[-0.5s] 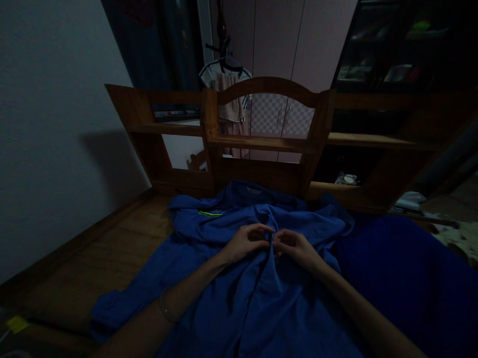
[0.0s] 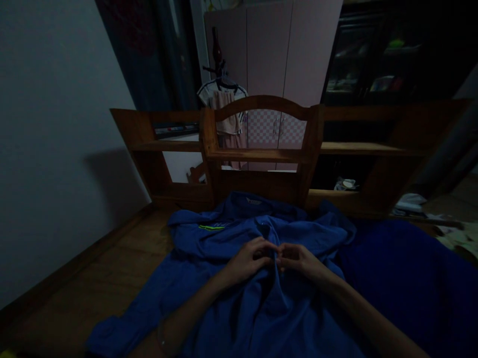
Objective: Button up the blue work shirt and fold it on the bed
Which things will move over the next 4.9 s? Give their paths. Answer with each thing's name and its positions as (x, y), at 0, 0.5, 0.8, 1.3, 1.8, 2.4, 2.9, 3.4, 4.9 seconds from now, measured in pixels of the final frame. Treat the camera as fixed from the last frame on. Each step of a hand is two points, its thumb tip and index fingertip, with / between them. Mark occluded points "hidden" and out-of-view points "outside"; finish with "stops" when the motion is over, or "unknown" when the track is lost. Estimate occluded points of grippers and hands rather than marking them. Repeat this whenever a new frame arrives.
blue work shirt: (261, 282) (262, 282) (263, 282) (264, 284) (265, 287) (263, 288) (252, 302) (243, 309) (267, 324)
left hand: (274, 262)/(280, 253) (272, 259)/(278, 255) (271, 255)/(276, 254) (270, 257)/(277, 256) (277, 261)/(279, 261) (269, 261)/(279, 260) outside outside/(213, 342) unknown
right hand: (279, 261)/(277, 258) (281, 255)/(279, 257) (281, 257)/(280, 255) (280, 256)/(280, 256) (281, 258)/(280, 260) (285, 250)/(282, 249) outside/(320, 329) outside/(354, 345) outside

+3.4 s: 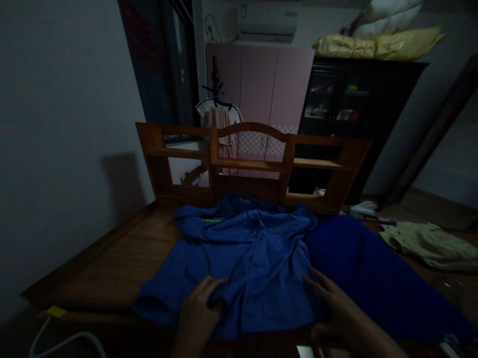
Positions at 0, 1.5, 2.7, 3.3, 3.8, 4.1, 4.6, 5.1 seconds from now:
blue work shirt: (240, 265) (256, 273) (253, 270) stops
right hand: (318, 325)/(306, 278) (280, 319)/(270, 306) (265, 293)/(259, 288) (257, 285)/(258, 288) (255, 291)/(259, 291) (256, 289)/(257, 291) (259, 286)/(260, 289) (259, 285)/(259, 285)

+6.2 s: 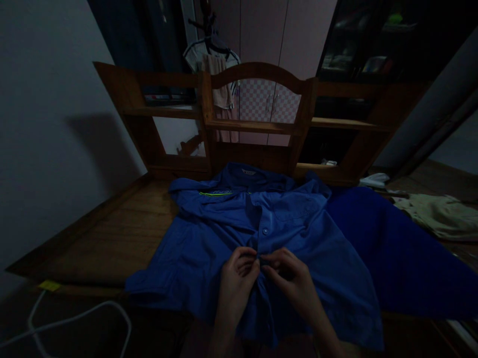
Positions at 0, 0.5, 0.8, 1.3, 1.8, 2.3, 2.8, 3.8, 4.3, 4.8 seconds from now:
left hand: (260, 260)/(256, 255) (260, 261)/(254, 251) (258, 262)/(253, 250) (266, 264)/(265, 263) (266, 271)/(265, 264) (261, 270)/(264, 265) (264, 268)/(267, 268) (263, 286)/(265, 278) unknown
right hand: (268, 267)/(265, 261) (267, 269)/(263, 272) (267, 265)/(263, 270) (273, 260)/(269, 260) (271, 266)/(269, 268) (269, 265)/(267, 268) (268, 260)/(268, 262) (322, 332)/(316, 306) (293, 345)/(284, 334) (297, 357)/(287, 340)

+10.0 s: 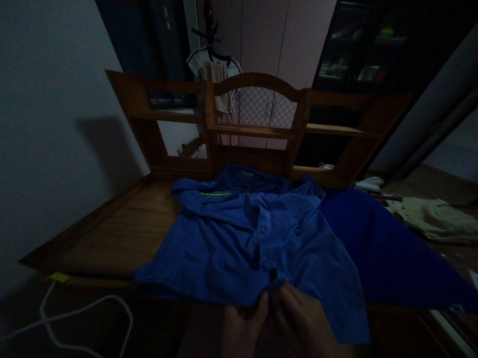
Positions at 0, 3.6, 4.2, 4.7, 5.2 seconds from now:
blue work shirt: (255, 247) hidden hidden hidden (278, 257)

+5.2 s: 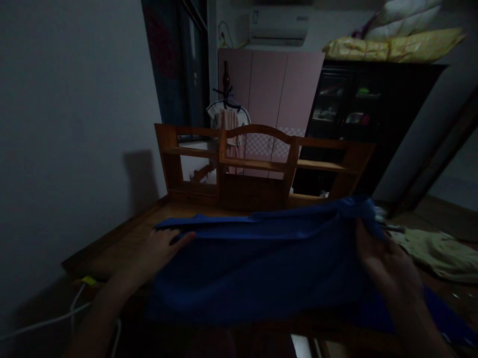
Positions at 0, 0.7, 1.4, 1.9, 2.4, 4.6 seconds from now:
blue work shirt: (267, 264) (248, 257) (249, 258) (249, 258) (249, 260) (237, 274)
left hand: (188, 240)/(187, 239) (199, 200)/(195, 196) (219, 248)/(215, 230) (232, 224)/(226, 210) (255, 226)/(248, 225) unknown
right hand: (378, 228)/(364, 214) (304, 212)/(304, 209) (278, 246)/(277, 227) (270, 287)/(268, 257) (264, 303)/(254, 280) (313, 238)/(300, 232)

